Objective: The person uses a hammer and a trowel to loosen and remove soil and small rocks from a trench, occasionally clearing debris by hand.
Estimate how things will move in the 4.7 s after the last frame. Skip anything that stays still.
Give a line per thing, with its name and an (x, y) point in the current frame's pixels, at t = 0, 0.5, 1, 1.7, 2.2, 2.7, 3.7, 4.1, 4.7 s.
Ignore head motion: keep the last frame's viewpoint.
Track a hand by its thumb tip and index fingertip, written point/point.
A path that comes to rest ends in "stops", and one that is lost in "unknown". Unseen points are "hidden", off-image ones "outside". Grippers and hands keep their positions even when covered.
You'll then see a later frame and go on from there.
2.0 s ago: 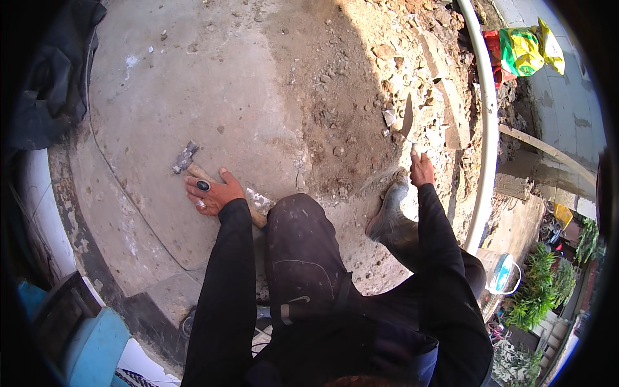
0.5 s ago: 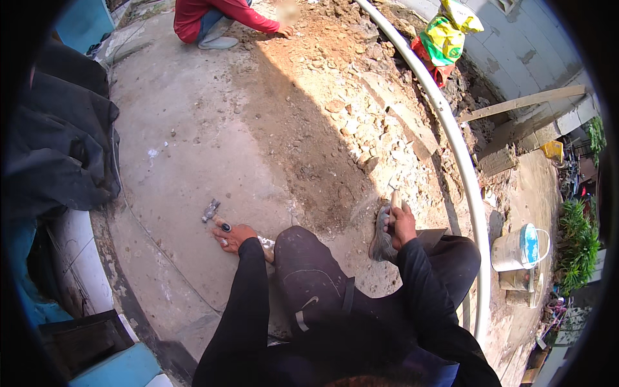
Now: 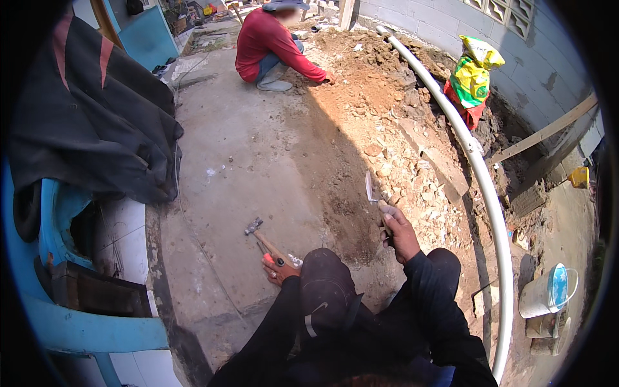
wooden-handled hammer: (268, 245) (254, 261) (245, 258) (250, 257) (265, 250) (264, 242) (380, 135) (359, 192) (351, 215)
pointed steel trowel: (373, 196) (356, 201) (391, 175) (391, 181) stops
chisel with orange grip: (268, 257) (261, 269) (253, 281) (261, 280) (281, 280) (279, 279) (274, 278) stops
left hand: (298, 267)/(268, 253) (265, 283)/(255, 271) (249, 287)/(238, 272) (259, 283)/(250, 274) (283, 277)/(272, 269) (280, 274)/(276, 270) (278, 281)/(269, 273) stops
right hand: (387, 217)/(381, 210) (361, 211)/(357, 208) (362, 194)/(369, 194) (347, 251)/(344, 247) (336, 250)/(334, 244) (260, 265)/(267, 252) (366, 166)/(365, 157) (358, 208)/(359, 215) (351, 224)/(356, 231)

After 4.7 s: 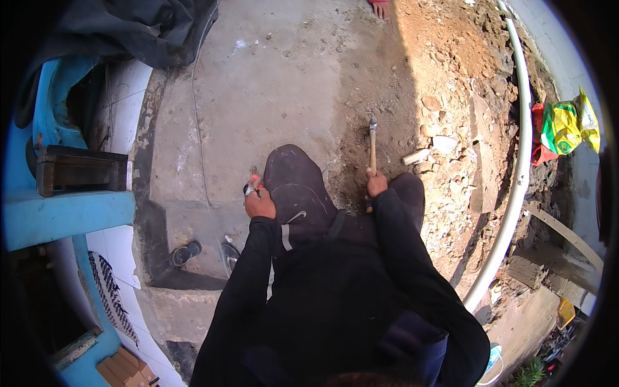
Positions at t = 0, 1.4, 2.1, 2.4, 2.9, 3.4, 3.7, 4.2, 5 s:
wooden-handled hammer: (373, 153) (362, 142) (375, 146) (468, 35) (375, 139) (390, 121) (399, 105) (360, 153) (365, 156)
right hand: (368, 164)/(370, 172) (361, 165)/(365, 172) (371, 162)/(372, 171) (444, 70)/(436, 65) (375, 157)/(375, 168) (379, 151)/(383, 154) (399, 137)/(394, 145) (358, 169)/(362, 176) (363, 173)/(365, 181)

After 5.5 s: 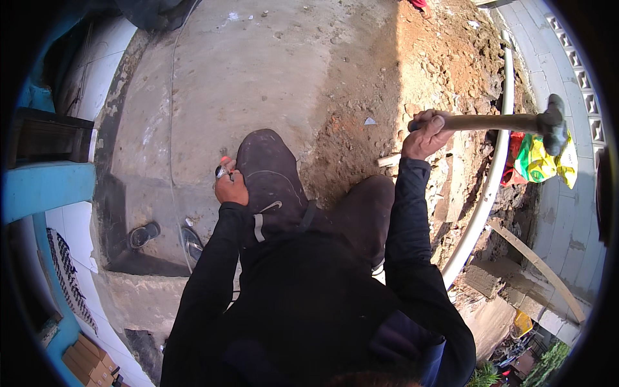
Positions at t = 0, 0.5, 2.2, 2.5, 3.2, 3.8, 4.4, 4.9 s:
wooden-handled hammer: (493, 122) (502, 104) (426, 153) (461, 119) (426, 122) (388, 150) (375, 161) (546, 180)
right hand: (431, 121)/(426, 118) (469, 126)/(462, 117) (398, 158)/(395, 161) (448, 139)/(434, 139) (420, 140)/(408, 143) (388, 158)/(379, 162) (389, 161)/(382, 164) (503, 159)/(491, 153)

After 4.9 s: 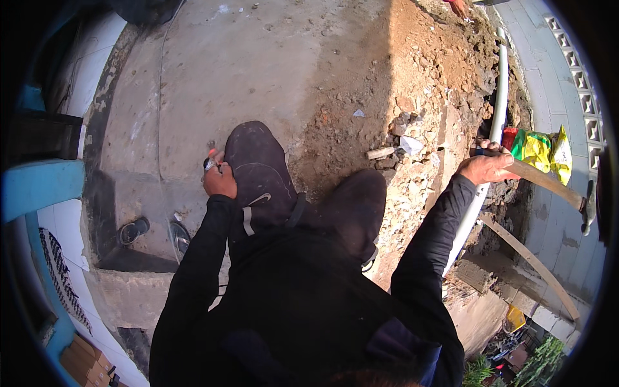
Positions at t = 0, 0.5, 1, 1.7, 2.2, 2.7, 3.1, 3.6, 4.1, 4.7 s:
wooden-handled hammer: (542, 180) (457, 134) (354, 146) (383, 151) (360, 154) (348, 171) (379, 121) (390, 120) (310, 125) (284, 113)
chisel with orange grip: (212, 153) (215, 151) (213, 153) (214, 152) (214, 153) (214, 153) (218, 149) (219, 156) (206, 157) (235, 166)
left hand: (226, 162)/(222, 151) (226, 161)/(222, 151) (225, 163)/(221, 152) (226, 164)/(221, 153) (227, 164)/(222, 153) (227, 164)/(223, 153) (228, 163)/(222, 151) (224, 163)/(219, 149) (215, 172)/(209, 161) (249, 185)/(237, 159)
right hand: (498, 156)/(486, 150) (438, 150)/(427, 145) (356, 161)/(344, 167) (376, 166)/(366, 169) (358, 172)/(352, 178) (363, 185)/(357, 194) (371, 141)/(373, 149) (380, 146)/(378, 153) (314, 149)/(313, 156) (342, 138)/(342, 134)

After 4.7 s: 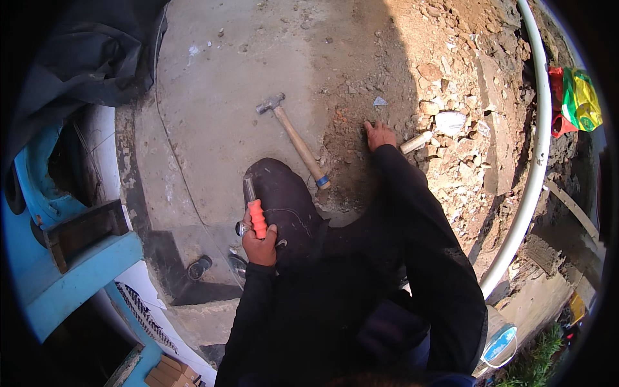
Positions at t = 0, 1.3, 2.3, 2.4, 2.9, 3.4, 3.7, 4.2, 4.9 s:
pointed steel trowel: (437, 131) (353, 150) (341, 166) (358, 172) (358, 159) (398, 154) (378, 158) (350, 116) (357, 103)
chisel with orange grip: (256, 215) (267, 203) (233, 155) (235, 155) (241, 152) (235, 159) (234, 159) (233, 159) (232, 164)
left hand: (274, 229)/(257, 207) (280, 215)/(260, 193) (238, 160)/(223, 158) (239, 157)/(219, 156) (243, 153)/(221, 148) (241, 157)/(212, 153) (242, 157)/(216, 151) stops
right hand: (372, 133)/(372, 129) (367, 165)/(372, 164) (362, 181)/(371, 179) (377, 187)/(387, 186) (376, 178)/(384, 176) (401, 174)/(408, 176) (404, 173)/(415, 176) (360, 136)/(368, 140) (373, 119)/(383, 125)

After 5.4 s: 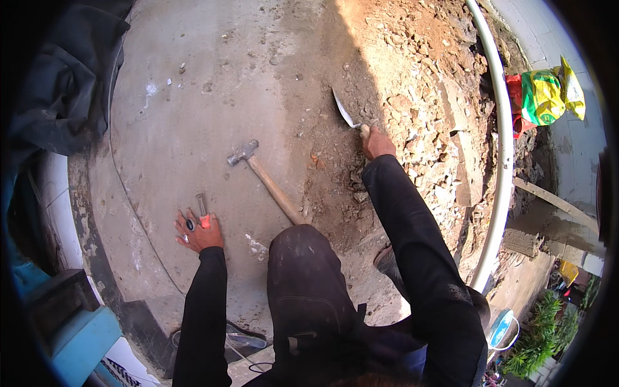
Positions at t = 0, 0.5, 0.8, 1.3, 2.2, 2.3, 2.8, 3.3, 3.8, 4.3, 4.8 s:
pointed steel trowel: (347, 117) (327, 145) (403, 151) (342, 198) (374, 191) (366, 187) (414, 149) (381, 135) (421, 133) (402, 195) (361, 160)
right hand: (362, 134)/(371, 136) (343, 168)/(351, 170) (401, 177)/(408, 180) (345, 224)/(352, 224) (379, 219)/(385, 219) (374, 212)/(380, 213) (415, 170)/(420, 174) (392, 153)/(399, 151) (423, 153)/(430, 151) (398, 215)/(398, 217) (370, 182)/(373, 185)

